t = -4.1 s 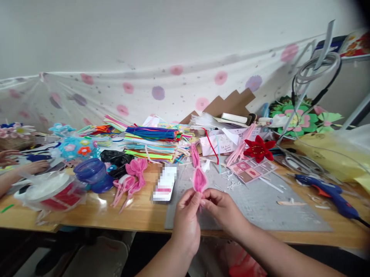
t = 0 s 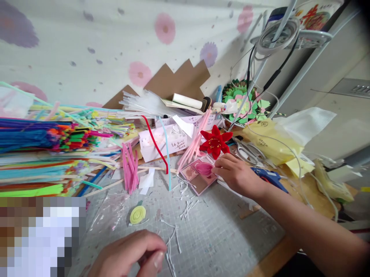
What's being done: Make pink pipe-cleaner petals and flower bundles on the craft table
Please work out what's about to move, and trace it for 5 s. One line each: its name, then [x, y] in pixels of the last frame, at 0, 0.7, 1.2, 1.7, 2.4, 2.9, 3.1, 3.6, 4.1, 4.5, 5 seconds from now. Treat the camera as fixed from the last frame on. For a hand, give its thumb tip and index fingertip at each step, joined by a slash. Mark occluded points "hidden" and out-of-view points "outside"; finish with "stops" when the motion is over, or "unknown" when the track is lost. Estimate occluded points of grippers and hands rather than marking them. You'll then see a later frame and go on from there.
pink pipe-cleaner petal: [203, 168] [208, 160] [165, 209] [141, 224] [153, 220] [154, 224] [153, 216] [154, 215] [157, 225] [156, 229] [155, 220]
right hand: [217, 170]/[214, 175] [225, 166]/[224, 166] [190, 204]/[190, 211] [203, 179]/[197, 165] [186, 255]/[163, 210] [192, 247]/[171, 213] [204, 190]/[195, 174] [204, 191]/[196, 174] [190, 266]/[165, 222] [188, 262]/[163, 215] [206, 186]/[196, 172]

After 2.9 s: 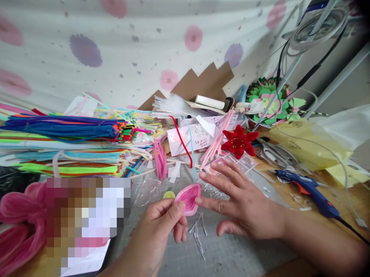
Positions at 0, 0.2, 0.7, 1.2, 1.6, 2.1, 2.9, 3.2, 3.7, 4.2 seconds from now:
pink pipe-cleaner petal: [188, 199] [187, 194] [187, 193] [190, 200] [190, 203] [188, 197] [191, 207] [192, 204] [191, 200] [191, 203]
left hand: [185, 201]/[186, 225] [186, 202]/[188, 220] [188, 201]/[190, 219] [187, 204]/[189, 226] [187, 204]/[187, 228] [187, 202]/[187, 224] [191, 211]/[190, 234] [190, 209]/[190, 231] [188, 205]/[186, 230] [191, 209]/[190, 229]
right hand: [219, 224]/[201, 193] [227, 183]/[218, 168] [227, 184]/[219, 169] [219, 238]/[198, 199] [216, 235]/[196, 194] [229, 180]/[219, 167] [209, 240]/[193, 190] [207, 243]/[190, 192] [227, 186]/[219, 167] [207, 257]/[187, 197]

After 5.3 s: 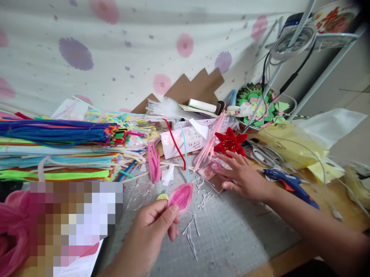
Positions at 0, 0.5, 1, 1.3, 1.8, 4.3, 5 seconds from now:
pink pipe-cleaner petal: [180, 198] [182, 197] [181, 199] [181, 201] [182, 197] outside outside
left hand: [178, 204]/[179, 223] [178, 204]/[179, 223] [179, 204]/[181, 224] [179, 205]/[181, 223] [178, 205]/[179, 225] outside outside
right hand: [221, 186]/[213, 170] [209, 217]/[196, 175] [200, 232]/[187, 186] [204, 237]/[186, 194] [205, 237]/[186, 198] unknown

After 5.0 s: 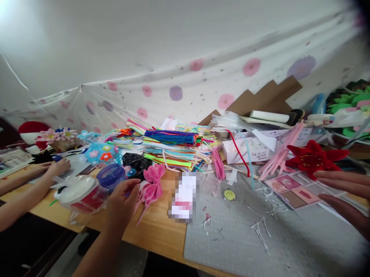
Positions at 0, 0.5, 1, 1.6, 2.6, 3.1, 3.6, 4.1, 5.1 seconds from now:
short pink pipe cleaner: hidden hidden hidden [225, 164] [228, 167] [223, 173] stops
left hand: [140, 184]/[139, 181] [187, 169]/[187, 168] [208, 162]/[210, 161] [215, 166]/[217, 165] [225, 174]/[225, 177] [221, 170]/[220, 172] [219, 170]/[218, 171] [218, 167]/[217, 169] [217, 167]/[215, 169]

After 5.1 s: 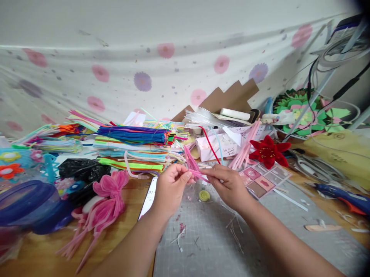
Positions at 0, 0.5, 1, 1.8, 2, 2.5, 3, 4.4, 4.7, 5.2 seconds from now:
short pink pipe cleaner: [198, 175] [198, 175] [196, 180] [196, 176] [197, 176] [200, 184] [185, 174] [177, 172] stops
short pink pipe cleaner: hidden hidden hidden hidden hidden hidden [194, 161] [195, 180] [193, 179] [191, 177]
left hand: [191, 171]/[189, 174] [193, 173]/[191, 166] [194, 177]/[195, 180] [188, 173]/[189, 177] [187, 172]/[188, 176] [201, 188]/[203, 196] [191, 171]/[195, 179] [190, 171]/[190, 173] [190, 172]/[189, 178] [190, 171]/[189, 179]
right hand: [211, 175]/[198, 173] [211, 175]/[198, 173] [200, 183]/[194, 179] [204, 178]/[209, 187] [205, 177]/[214, 186] [200, 163]/[201, 168] [197, 163]/[196, 160] [200, 180]/[195, 184] [192, 183]/[191, 177] [196, 178]/[193, 185]

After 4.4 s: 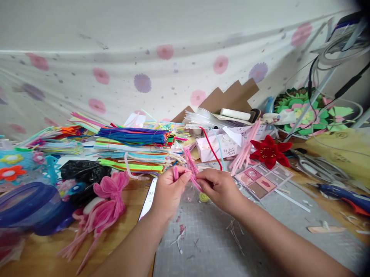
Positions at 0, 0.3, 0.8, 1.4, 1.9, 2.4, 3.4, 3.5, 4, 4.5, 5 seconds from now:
short pink pipe cleaner: [176, 173] [176, 174] [174, 173] [168, 171] [168, 170] [187, 177] [166, 169] [164, 169] [184, 181] [186, 181] [182, 177]
short pink pipe cleaner: [194, 180] [192, 179] [190, 178] [193, 172] [193, 171] [192, 175] [172, 166] [171, 165] [190, 179] [192, 180] [186, 173]
short pink pipe cleaner: hidden hidden hidden hidden hidden hidden [191, 185] [190, 184] [199, 176] [195, 173] [195, 178]
left hand: [189, 172]/[189, 174] [189, 173]/[188, 179] [189, 172]/[188, 179] [183, 168]/[181, 174] [185, 170]/[181, 175] [195, 174]/[196, 184] [184, 165]/[183, 168] [184, 165]/[181, 169] [199, 181]/[198, 188] [202, 182]/[200, 192] [192, 175]/[192, 183]
right hand: [199, 180]/[194, 185] [191, 184]/[190, 178] [195, 179]/[192, 185] [200, 173]/[201, 178] [202, 171]/[206, 179] [200, 173]/[200, 177] [195, 197]/[191, 195] [193, 199]/[193, 196] [201, 168]/[201, 170] [194, 174]/[194, 178] [198, 176]/[197, 181]

